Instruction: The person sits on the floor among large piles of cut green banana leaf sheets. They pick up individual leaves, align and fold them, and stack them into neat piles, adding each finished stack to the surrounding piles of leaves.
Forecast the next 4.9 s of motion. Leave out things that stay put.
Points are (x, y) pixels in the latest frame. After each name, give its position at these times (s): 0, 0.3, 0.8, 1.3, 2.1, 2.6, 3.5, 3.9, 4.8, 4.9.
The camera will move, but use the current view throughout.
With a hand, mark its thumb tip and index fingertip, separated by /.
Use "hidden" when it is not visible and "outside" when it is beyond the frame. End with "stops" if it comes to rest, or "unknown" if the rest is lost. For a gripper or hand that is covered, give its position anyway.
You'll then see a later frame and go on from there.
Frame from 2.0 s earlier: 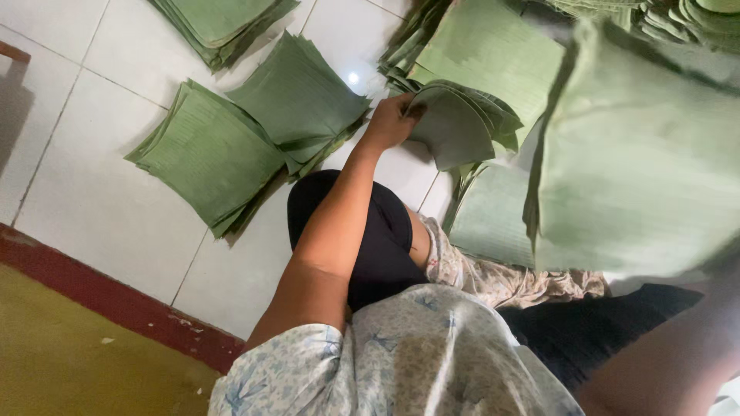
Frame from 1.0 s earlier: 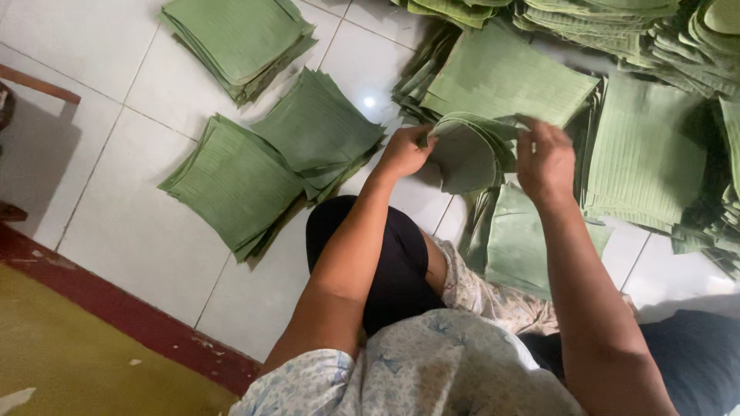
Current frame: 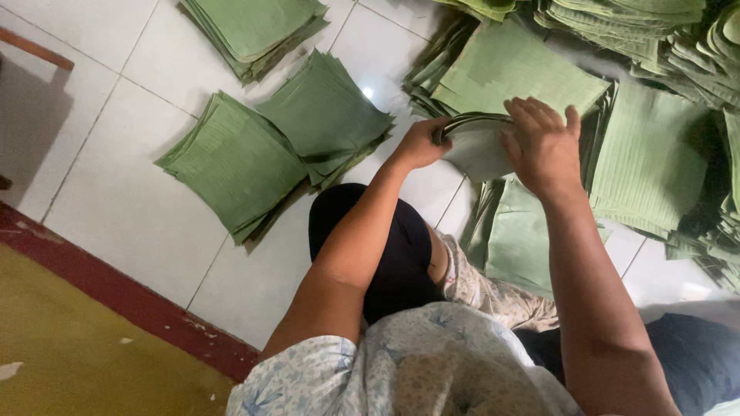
bundle of banana leaf sheets: (479, 143) (482, 143) (523, 137) (500, 200) (477, 154) (450, 124) (463, 126) (478, 135) (494, 142) (505, 149)
single banana leaf sheet: hidden hidden hidden hidden (525, 175) (597, 197) hidden hidden hidden hidden
left hand: (451, 142)/(455, 123) (459, 152)/(463, 111) (455, 144)/(456, 119) (467, 165)/(471, 155) (441, 131)/(442, 129) (413, 107)/(417, 99) (427, 109)/(428, 102) (437, 120)/(428, 135) (443, 142)/(446, 130) (443, 141)/(447, 128)
right hand: (504, 135)/(510, 106) (500, 120)/(499, 118) (577, 118)/(580, 119) (538, 140)/(538, 133) (543, 161)/(543, 158) (675, 214)/(696, 202) unknown

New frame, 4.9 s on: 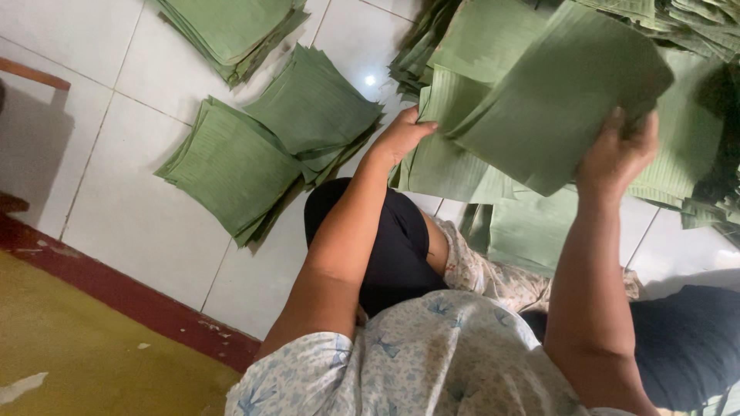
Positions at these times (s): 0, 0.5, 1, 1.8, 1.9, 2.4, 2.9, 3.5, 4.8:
bundle of banana leaf sheets: (503, 127) (482, 147) (473, 152) (478, 140) (518, 151) (520, 163) (505, 146) (491, 153) (478, 143)
left hand: (438, 124)/(443, 111) (441, 123)/(450, 117) (435, 122)/(451, 124) (420, 122)/(448, 91) (440, 126)/(468, 96) (462, 137)/(473, 136) (460, 135)/(463, 122) (462, 132)/(461, 130) (450, 116)/(458, 114)
right hand: (613, 112)/(620, 100) (524, 139)/(527, 127) (509, 140)/(520, 132) (698, 154)/(713, 146) (652, 145)/(671, 126) (585, 139)/(551, 110) (524, 159)/(535, 144) (519, 155)/(518, 146) unknown

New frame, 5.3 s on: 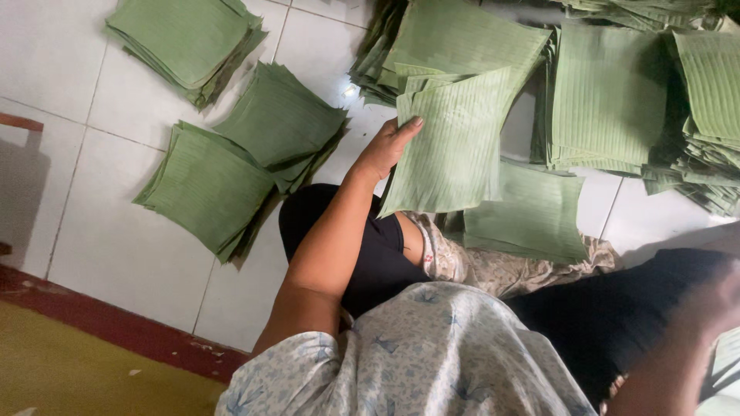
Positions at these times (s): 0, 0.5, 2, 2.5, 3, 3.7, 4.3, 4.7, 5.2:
bundle of banana leaf sheets: (449, 141) (453, 142) (494, 110) (469, 95) (276, 98) (285, 117) (282, 116) (199, 140) (214, 181)
left hand: (417, 123)/(428, 124) (422, 145)/(422, 133) (434, 141)/(436, 125) (404, 117)/(401, 105) (263, 131)/(260, 125) (283, 148)/(276, 146) (264, 143)/(251, 135) (207, 188)/(194, 178) (217, 222)/(212, 219)
right hand: (663, 242)/(722, 223) (468, 149)/(472, 140) (510, 139)/(513, 123) (480, 173)/(472, 173) (509, 188)/(504, 182) (498, 195)/(493, 189) stops

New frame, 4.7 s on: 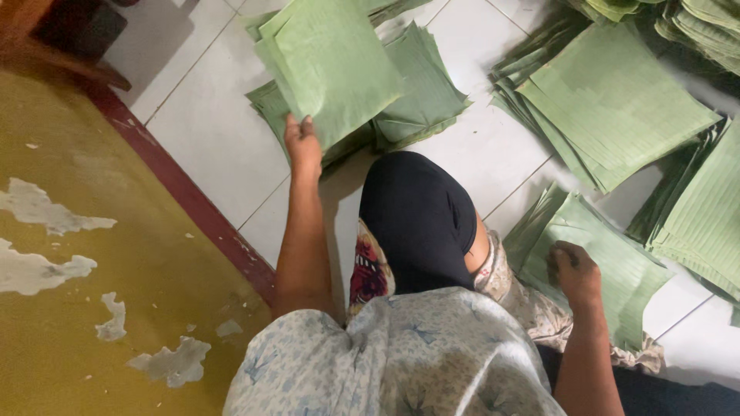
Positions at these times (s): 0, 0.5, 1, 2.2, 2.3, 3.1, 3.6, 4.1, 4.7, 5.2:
bundle of banana leaf sheets: (330, 67) (317, 110) (307, 111) stops
stack of banana leaf sheets: (595, 266) (595, 266) (595, 266) (574, 257) (580, 258) (613, 188) (599, 203) (602, 228) (635, 209) (597, 201)
left hand: (310, 113)/(303, 99) (298, 147)/(294, 143) (329, 117)/(315, 99) (520, 226)/(515, 197) (528, 219)/(535, 176) (556, 182)/(567, 159) (545, 195)/(559, 177) (551, 202)/(579, 185) (565, 179)/(576, 163) (547, 184)/(562, 164)
right hand: (559, 251)/(557, 244) (562, 251)/(561, 244) (636, 276)/(640, 274) (592, 277)/(602, 284) (590, 280)/(607, 286) (566, 232)/(642, 202) (598, 218)/(616, 207) (655, 262)/(683, 215) outside/(671, 204) (585, 221)/(595, 211)

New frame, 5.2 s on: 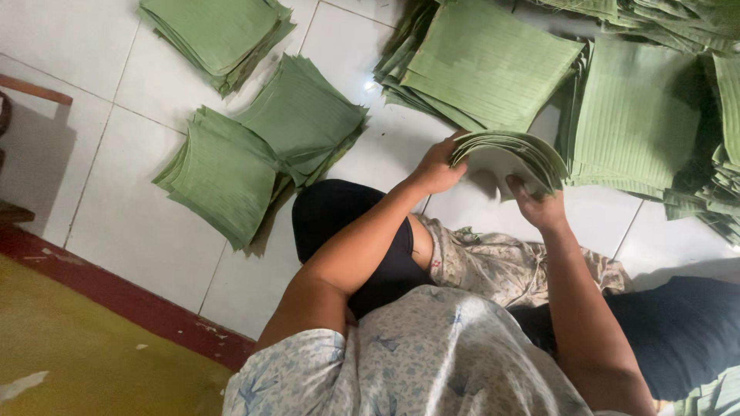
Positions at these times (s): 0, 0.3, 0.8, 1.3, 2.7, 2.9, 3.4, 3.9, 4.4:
stack of banana leaf sheets: (509, 159) (503, 164) (508, 170) (469, 150) (217, 4) outside (225, 25) (211, 18) (211, 18)
left hand: (468, 155)/(473, 133) (471, 150)/(475, 135) (469, 160)/(475, 149) (407, 183)/(405, 170) (189, 28)/(179, 21) (188, 17)/(178, 14) (203, 57)/(192, 45) (276, 54)/(253, 35) (481, 141)/(498, 120)
right hand: (514, 176)/(519, 163) (535, 162)/(536, 161) (535, 179)/(531, 172) (494, 188)/(490, 175) (509, 214)/(502, 215) (511, 215)/(504, 216) (513, 216)/(504, 218) (491, 212)/(485, 210) (526, 128)/(524, 124)

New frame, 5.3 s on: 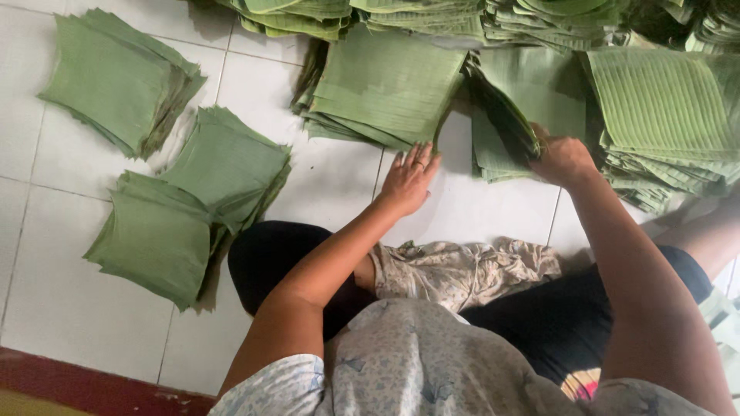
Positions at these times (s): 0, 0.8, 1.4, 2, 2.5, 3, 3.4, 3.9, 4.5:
bundle of ribbed banana leaf sheets: (509, 116) (481, 186) (396, 145) (377, 143) (374, 137) (375, 140) (372, 137) (377, 145) (386, 139)
single banana leaf sheet: hidden hidden hidden hidden (440, 180) (398, 252) stops
left hand: (428, 192)/(437, 154) (421, 178)/(424, 158) (367, 155)/(364, 131) (355, 143)/(350, 123) (357, 143)/(350, 125) (346, 137)/(347, 126) (355, 138)/(351, 122) (368, 149)/(354, 123) (352, 137)/(347, 122)
right hand: (533, 159)/(536, 127) (485, 194)/(502, 169) (415, 150)/(416, 137) (401, 132)/(406, 103) (575, 138)/(566, 142) (500, 203)/(518, 184) (386, 157)/(389, 130) (406, 128)/(405, 130) (620, 183)/(618, 183)

